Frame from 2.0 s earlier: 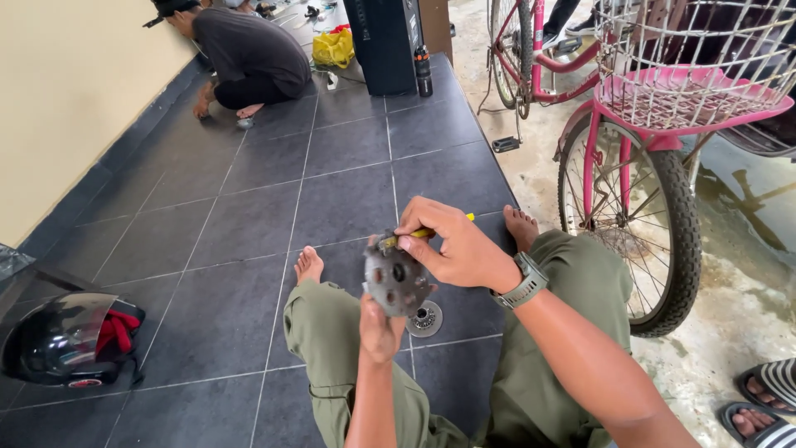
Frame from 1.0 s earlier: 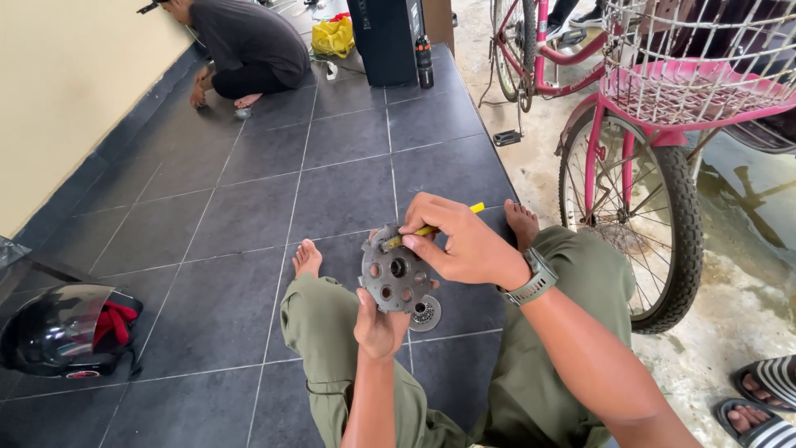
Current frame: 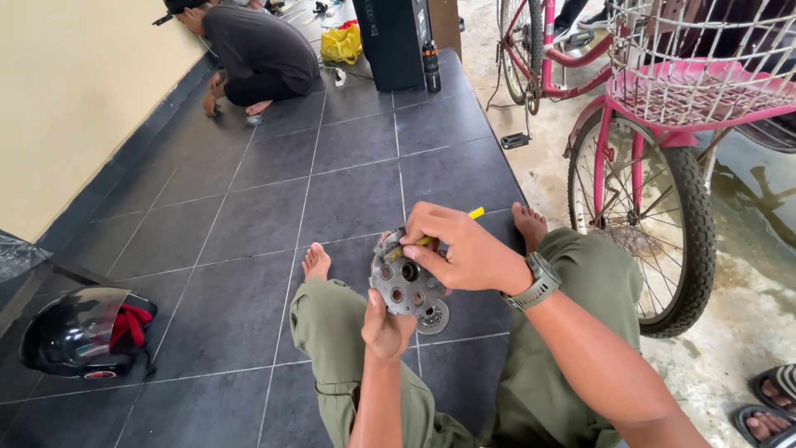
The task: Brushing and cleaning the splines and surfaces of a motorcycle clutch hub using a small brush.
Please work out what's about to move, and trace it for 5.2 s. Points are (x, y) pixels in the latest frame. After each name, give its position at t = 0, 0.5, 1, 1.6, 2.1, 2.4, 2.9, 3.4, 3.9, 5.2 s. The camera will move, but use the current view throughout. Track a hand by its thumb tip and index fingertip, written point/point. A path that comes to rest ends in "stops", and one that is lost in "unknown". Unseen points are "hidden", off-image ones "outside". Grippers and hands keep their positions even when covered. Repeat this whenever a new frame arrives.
round metal clutch hub: (407, 273) (395, 271) (392, 273) (400, 273) (395, 272) (395, 272) (395, 276) stops
small yellow-handled brush: (435, 235) (439, 224) (438, 231) (439, 234) (443, 232) (441, 231) (436, 242) (437, 247) (429, 252) (429, 250)
left hand: (369, 289)/(395, 240) (360, 296)/(386, 248) (354, 302)/(383, 257) (348, 293)/(390, 253) (339, 294)/(391, 251) (335, 291)/(393, 250) (333, 289)/(399, 258) (334, 292)/(398, 266) (339, 293)/(403, 260) (357, 277)/(400, 253)
right hand: (410, 243)/(414, 248) (418, 236)/(423, 240) (415, 235)/(420, 238) (410, 243)/(418, 249) (409, 251)/(418, 257) (406, 250)/(419, 254) (393, 264)/(411, 268) (393, 259)/(410, 267) (387, 263)/(407, 271) (391, 267)/(405, 271)

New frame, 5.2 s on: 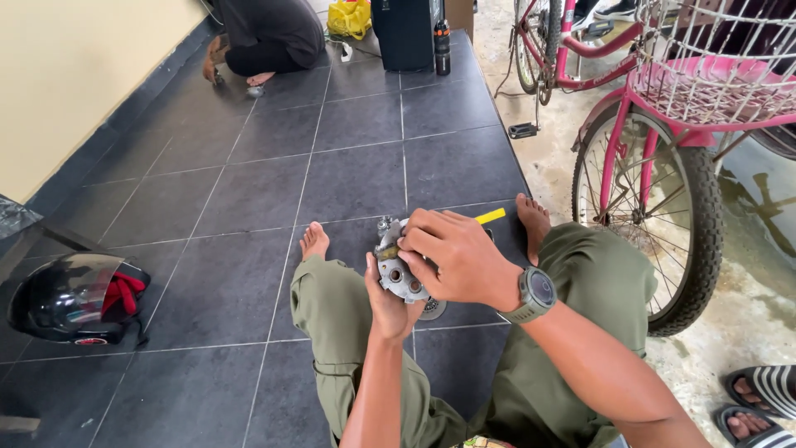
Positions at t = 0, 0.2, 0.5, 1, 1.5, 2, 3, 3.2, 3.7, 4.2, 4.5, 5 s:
small yellow-handled brush: (440, 234) (443, 230) (448, 220) (445, 224) (442, 219) (461, 202) (442, 222) (462, 202) (443, 218) (444, 223) (445, 223) (454, 209)
left hand: (361, 258)/(406, 236) (362, 261)/(409, 240) (361, 263)/(409, 241) (356, 264)/(402, 244) (363, 266)/(415, 245) (358, 266)/(404, 238) (355, 259)/(410, 243) (349, 257)/(404, 232) (345, 258)/(418, 244) (346, 263)/(404, 227) (350, 260)/(398, 219) (353, 265)/(399, 229)
right hand: (401, 249)/(415, 254) (401, 247)/(415, 252) (406, 239)/(420, 242) (405, 244)/(423, 250) (402, 247)/(417, 253) (412, 231)/(429, 237) (401, 245)/(418, 251) (414, 229)/(431, 233) (405, 242)/(421, 245) (403, 248)/(420, 252) (402, 246)/(417, 252) (410, 230)/(425, 237)

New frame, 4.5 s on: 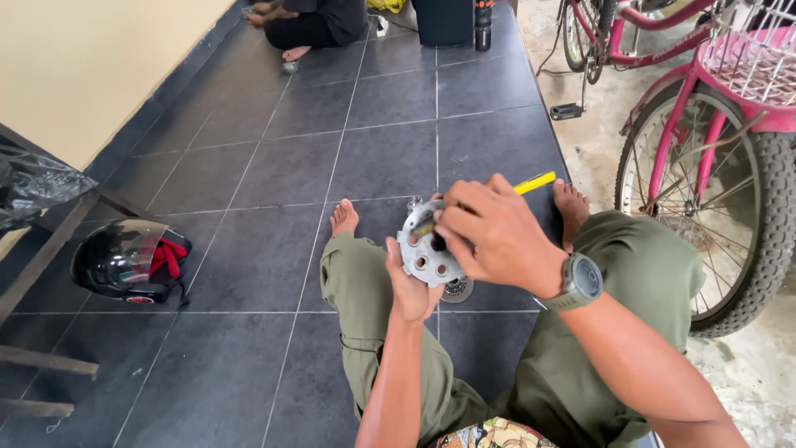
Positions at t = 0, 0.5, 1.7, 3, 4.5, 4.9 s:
small yellow-handled brush: (484, 204) (494, 190) (480, 208) (477, 212) (461, 233) (474, 220)
left hand: (382, 238)/(431, 198) (383, 243)/(431, 210) (387, 239)/(429, 208) (397, 241)/(438, 226) (389, 231)/(445, 230) (391, 244)/(432, 213)
right hand: (437, 226)/(453, 233) (447, 209)/(461, 217) (433, 221)/(447, 230) (429, 232)/(444, 238) (417, 243)/(433, 249) (426, 235)/(442, 240)

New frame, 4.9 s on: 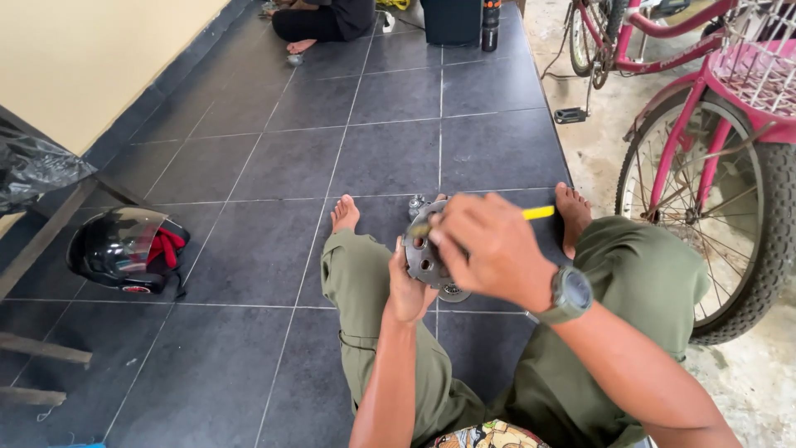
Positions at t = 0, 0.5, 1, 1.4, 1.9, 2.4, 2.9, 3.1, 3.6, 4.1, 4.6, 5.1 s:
small yellow-handled brush: (481, 221) (474, 231) (492, 210) (473, 227) (480, 226) (492, 209) (486, 218) (478, 227) (515, 192) (493, 206) (487, 210) (475, 215)
left hand: (395, 243)/(437, 213) (383, 240)/(437, 213) (383, 240)/(448, 218) (401, 244)/(428, 203) (387, 253)/(439, 226) (393, 262)/(431, 235) (398, 266)/(433, 245) (398, 268)/(431, 246) (378, 264)/(417, 197) (432, 259)/(419, 210) (430, 265)/(418, 219) (430, 266)/(420, 221)
right hand: (433, 234)/(448, 240) (427, 237)/(442, 244) (440, 220)/(453, 225) (430, 231)/(444, 238) (433, 229)/(445, 237) (442, 216)/(454, 223) (440, 219)/(452, 226) (436, 229)/(447, 234) (475, 185)/(479, 187) (452, 212)/(463, 218) (451, 212)/(462, 219) (443, 218)/(457, 225)

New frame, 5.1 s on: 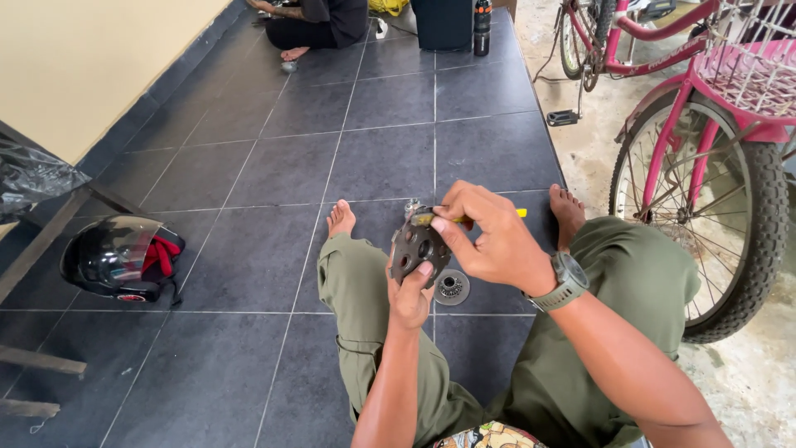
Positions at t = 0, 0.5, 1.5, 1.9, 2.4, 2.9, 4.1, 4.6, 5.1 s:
round metal clutch hub: (420, 246) (421, 246) (398, 238) (413, 243) (413, 247) (405, 248) (390, 238) (394, 233) (396, 231)
small yellow-handled brush: (469, 217) (472, 216) (502, 199) (496, 211) (496, 211) (497, 212) (491, 224) (492, 220) (492, 216)
left hand: (426, 268)/(416, 224) (428, 267)/(420, 226) (386, 251)/(386, 221) (388, 248)/(404, 217) (394, 262)/(407, 241) (383, 259)/(402, 237) (327, 256)/(351, 207) (343, 256)/(365, 206) (349, 252)/(372, 209)
right hand: (438, 220)/(452, 226) (439, 217)/(452, 226) (472, 198)/(474, 200) (458, 211)/(466, 220) (457, 212)/(471, 226) (458, 215)/(474, 230) (453, 240)/(467, 248) (453, 240)/(464, 243) (452, 234)/(461, 239)

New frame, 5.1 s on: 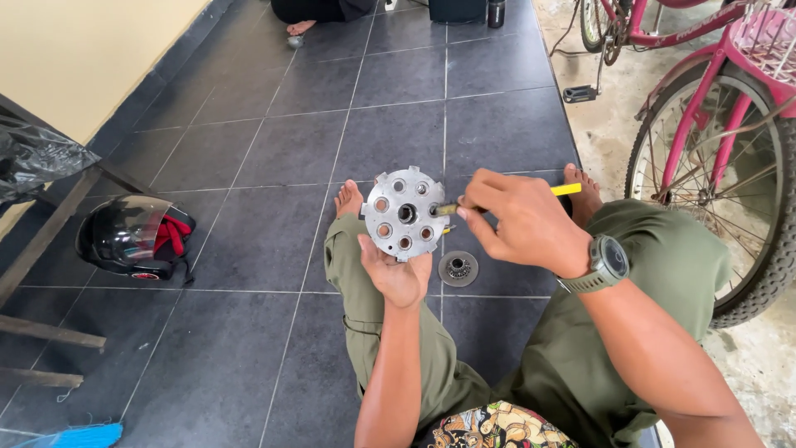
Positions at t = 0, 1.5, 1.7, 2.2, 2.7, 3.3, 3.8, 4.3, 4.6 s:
small yellow-handled brush: (507, 199) (492, 219) (499, 208) (487, 224) (486, 223) (485, 225) (485, 220) (467, 232) (476, 233)
left hand: (357, 235)/(381, 190) (351, 238)/(375, 191) (350, 240)/(373, 192) (356, 237)/(385, 190) (343, 241)/(383, 199) (351, 242)/(383, 198) (347, 238)/(383, 205) (351, 240)/(392, 237) (345, 235)/(386, 238)
right hand: (464, 218)/(474, 223) (454, 238)/(461, 241) (460, 233)/(468, 233) (453, 243)/(459, 245) (447, 245)/(454, 248) (444, 246)/(453, 250) (443, 245)/(455, 248) (429, 252)/(442, 256) (438, 252)/(451, 259)

